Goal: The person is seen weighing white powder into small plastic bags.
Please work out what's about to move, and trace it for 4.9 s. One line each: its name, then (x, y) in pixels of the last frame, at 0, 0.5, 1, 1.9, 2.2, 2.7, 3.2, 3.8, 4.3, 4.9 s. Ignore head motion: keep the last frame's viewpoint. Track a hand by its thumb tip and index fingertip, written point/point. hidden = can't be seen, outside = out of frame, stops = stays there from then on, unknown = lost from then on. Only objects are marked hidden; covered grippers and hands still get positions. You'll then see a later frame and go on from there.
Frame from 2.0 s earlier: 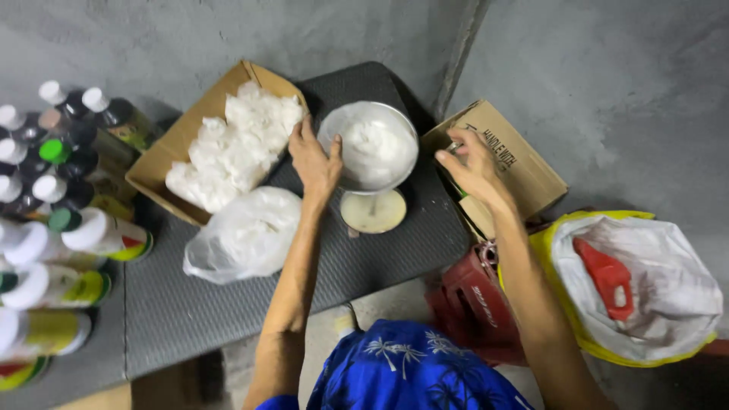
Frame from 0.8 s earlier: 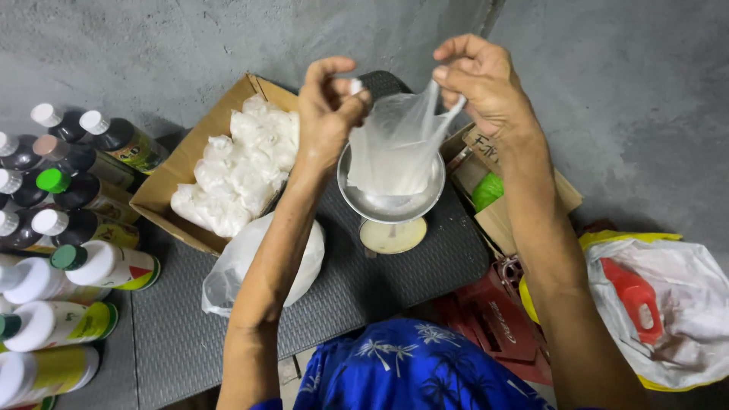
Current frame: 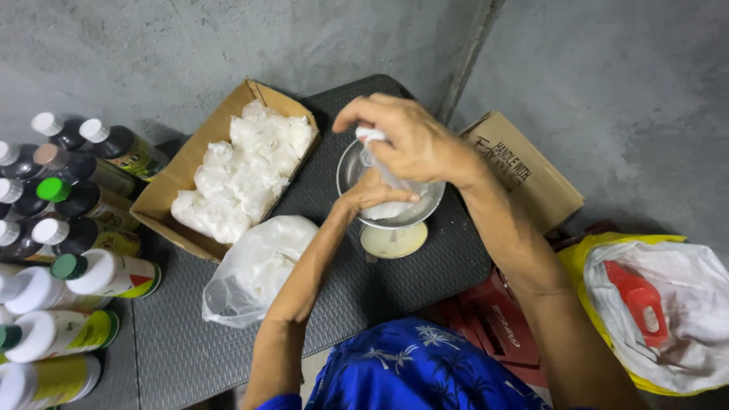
small plastic bag of white powder: (387, 194) (386, 188) (433, 155) (372, 173) (379, 171) (381, 191) (388, 194) (312, 211) (200, 258) (179, 236)
left hand: (414, 201)/(409, 155) (397, 185)/(398, 165) (414, 146)/(413, 141) (368, 168)/(373, 165) (373, 173)/(375, 165) (372, 184)/(376, 184) (380, 187)/(386, 185) (313, 206)/(303, 193) (188, 249)/(180, 245) (149, 224)/(150, 217)
right hand: (370, 135)/(342, 121) (481, 124)/(474, 102) (404, 211)/(398, 209) (370, 183)/(369, 153) (378, 172)/(380, 141) (387, 177)/(389, 152) (391, 190)/(394, 182) (296, 193)/(301, 190) (204, 249)/(196, 232) (191, 217)/(189, 203)

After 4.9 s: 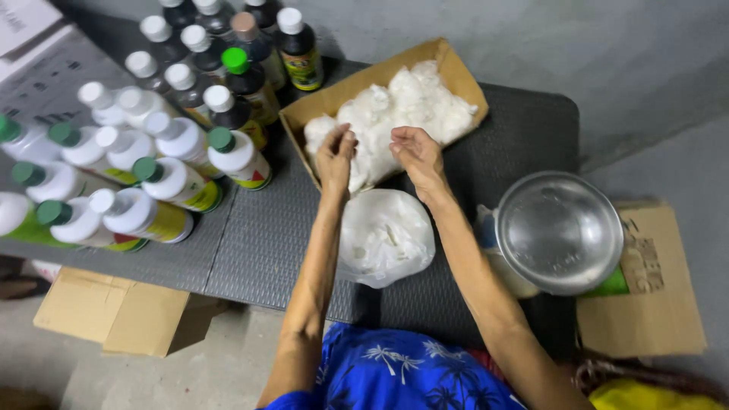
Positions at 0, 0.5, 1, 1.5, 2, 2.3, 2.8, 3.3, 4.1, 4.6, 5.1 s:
small clear plastic bag: hidden hidden hidden (362, 244) (366, 232) (373, 219) (371, 227) (396, 225) (389, 228) (395, 222) (388, 208)
left hand: (350, 133)/(347, 125) (563, 219)/(551, 217) (486, 258)/(503, 246) (353, 262)/(359, 255) (359, 231)/(345, 222) (357, 207)/(358, 202) (375, 237)/(372, 219) (367, 228)/(367, 220) (353, 209)/(353, 203) (379, 231)/(362, 212) (362, 178)/(370, 175)
right hand: (394, 147)/(395, 132) (591, 208)/(610, 207) (555, 267)/(562, 247) (366, 252)/(365, 236) (385, 234)/(389, 229) (389, 223)/(392, 222) (384, 226)/(390, 219) (435, 218)/(437, 217) (417, 232)/(423, 211) (429, 198)/(421, 204) (414, 217)/(413, 215)

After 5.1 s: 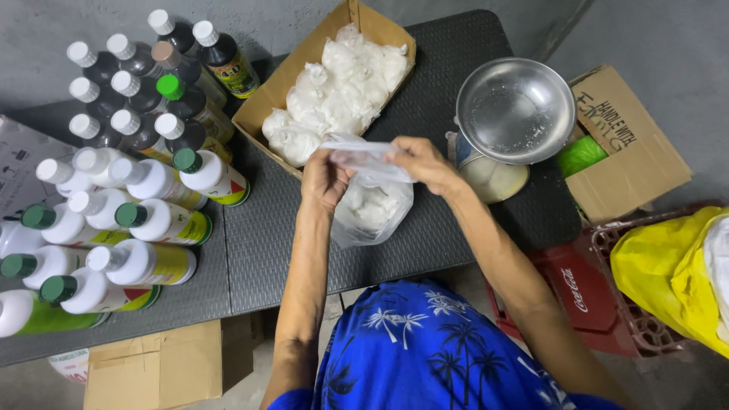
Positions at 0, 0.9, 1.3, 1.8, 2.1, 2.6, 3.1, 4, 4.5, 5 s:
small clear plastic bag: (364, 159) (371, 175) (381, 176) (487, 192) (574, 246) (704, 258) outside outside outside outside
yellow and white sack of powder: (679, 279) (679, 279) (679, 279) (679, 279) (679, 279) (679, 279) (679, 279) outside outside outside
left hand: (332, 141)/(339, 137) (342, 158)/(345, 162) (349, 186)/(360, 168) (452, 199)/(470, 173) (542, 248)/(569, 225) (704, 272)/(695, 234) outside outside outside outside
right hand: (389, 158)/(389, 157) (397, 158)/(392, 159) (414, 159)/(409, 152) (504, 210)/(519, 183) (594, 267)/(610, 244) outside outside outside outside outside

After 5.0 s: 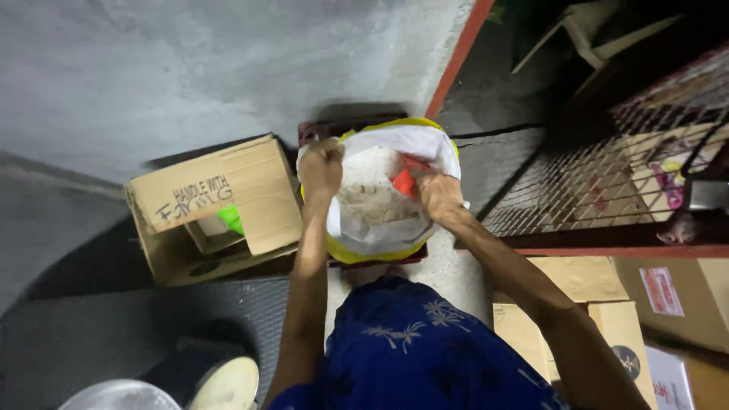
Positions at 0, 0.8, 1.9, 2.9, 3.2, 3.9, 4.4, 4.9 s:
small clear plastic bag: (305, 159) hidden (305, 164) (291, 162) (249, 189) (214, 289) outside outside
red plastic scoop: (408, 178) (383, 185) (361, 184) (380, 194) (377, 197) (299, 280) (159, 369) outside
yellow and white sack of powder: (384, 190) (384, 196) (380, 195) (372, 198) (338, 200) stops
left hand: (338, 147)/(337, 144) (329, 160)/(321, 155) (313, 168)/(306, 164) (300, 176)/(291, 170) (252, 211)/(232, 184) (188, 326)/(170, 302) outside outside
right hand: (418, 189)/(411, 174) (397, 200)/(382, 180) (371, 201)/(374, 189) (400, 219)/(406, 208) (400, 227)/(406, 221) (311, 342)/(318, 334) outside outside

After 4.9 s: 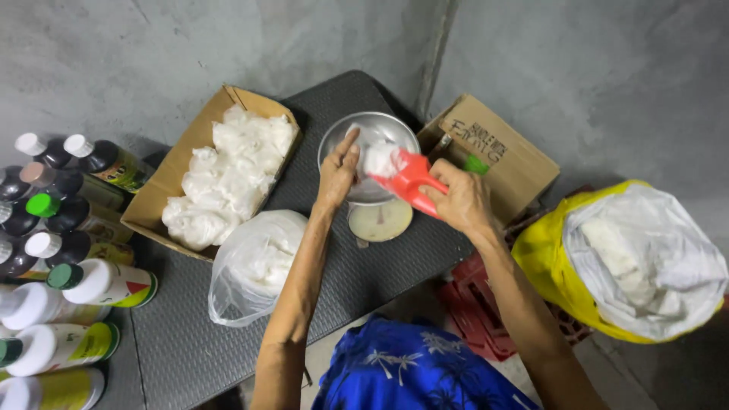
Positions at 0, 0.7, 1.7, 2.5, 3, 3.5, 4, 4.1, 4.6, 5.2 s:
small clear plastic bag: (371, 157) (364, 171) (362, 166) (364, 163) (372, 181) stops
red plastic scoop: (408, 179) (382, 157) (382, 146) (399, 147) (550, 193) (722, 352) (673, 337) (677, 334) (666, 284) (676, 291)
yellow and white sack of powder: (627, 262) (627, 262) (627, 262) (627, 262) (627, 262) (627, 262) (644, 296) (645, 297) (658, 293) (677, 288)
left hand: (356, 148)/(358, 131) (345, 150)/(348, 138) (354, 159)/(355, 135) (343, 153)/(345, 131) (442, 173)/(449, 147) (554, 278)/(555, 260) (611, 316)/(580, 284) (607, 314)/(584, 286) (609, 307)/(593, 272) (600, 291)/(596, 276)
right hand: (422, 185)/(433, 178) (392, 156)/(391, 145) (402, 136)/(386, 129) (420, 156)/(425, 142) (573, 222)/(587, 222) outside (687, 348)/(674, 328) (687, 341)/(676, 323) (668, 290)/(677, 278) (686, 294)/(691, 274)

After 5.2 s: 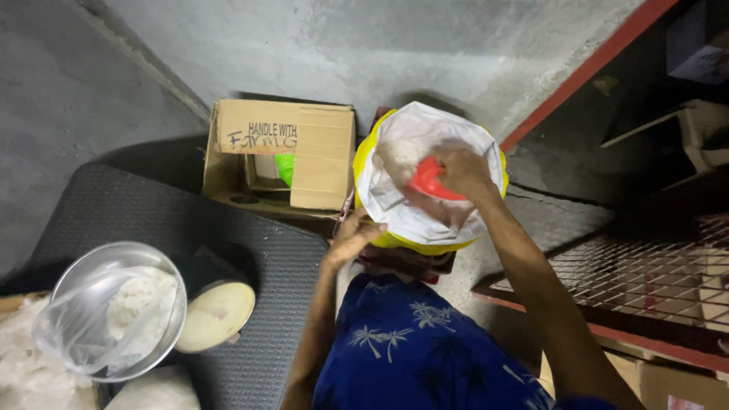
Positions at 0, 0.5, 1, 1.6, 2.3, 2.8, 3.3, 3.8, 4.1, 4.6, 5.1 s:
small clear plastic bag: (116, 315) (116, 315) (116, 315) (116, 315) (116, 315) (116, 315) (116, 315) (117, 308) (124, 300) (110, 312) (129, 312)
red plastic scoop: (431, 179) (418, 176) (414, 172) (434, 170) (447, 189) (447, 198) (298, 254) (137, 329) (104, 342) (72, 342) (61, 371)
yellow and white sack of powder: (429, 177) (429, 177) (432, 185) (432, 183) (441, 187) (431, 194) (382, 227) stops
left hand: (385, 228)/(379, 212) (340, 147)/(346, 145) (371, 162)/(377, 159) (342, 148)/(358, 146) (382, 210)/(366, 197) (373, 217)/(356, 205) (240, 328)/(236, 315) (45, 379)/(25, 374) (58, 349)/(77, 335) outside/(13, 329) (43, 354)/(49, 337)
right hand: (437, 176)/(430, 158) (425, 180)/(427, 165) (421, 178)/(423, 167) (449, 185)/(458, 178) (468, 204)/(477, 199) (468, 211)/(479, 206) (332, 257)/(344, 248) (167, 321)/(166, 299) (131, 333)/(129, 316) (93, 334)/(78, 317) (79, 363)/(52, 355)

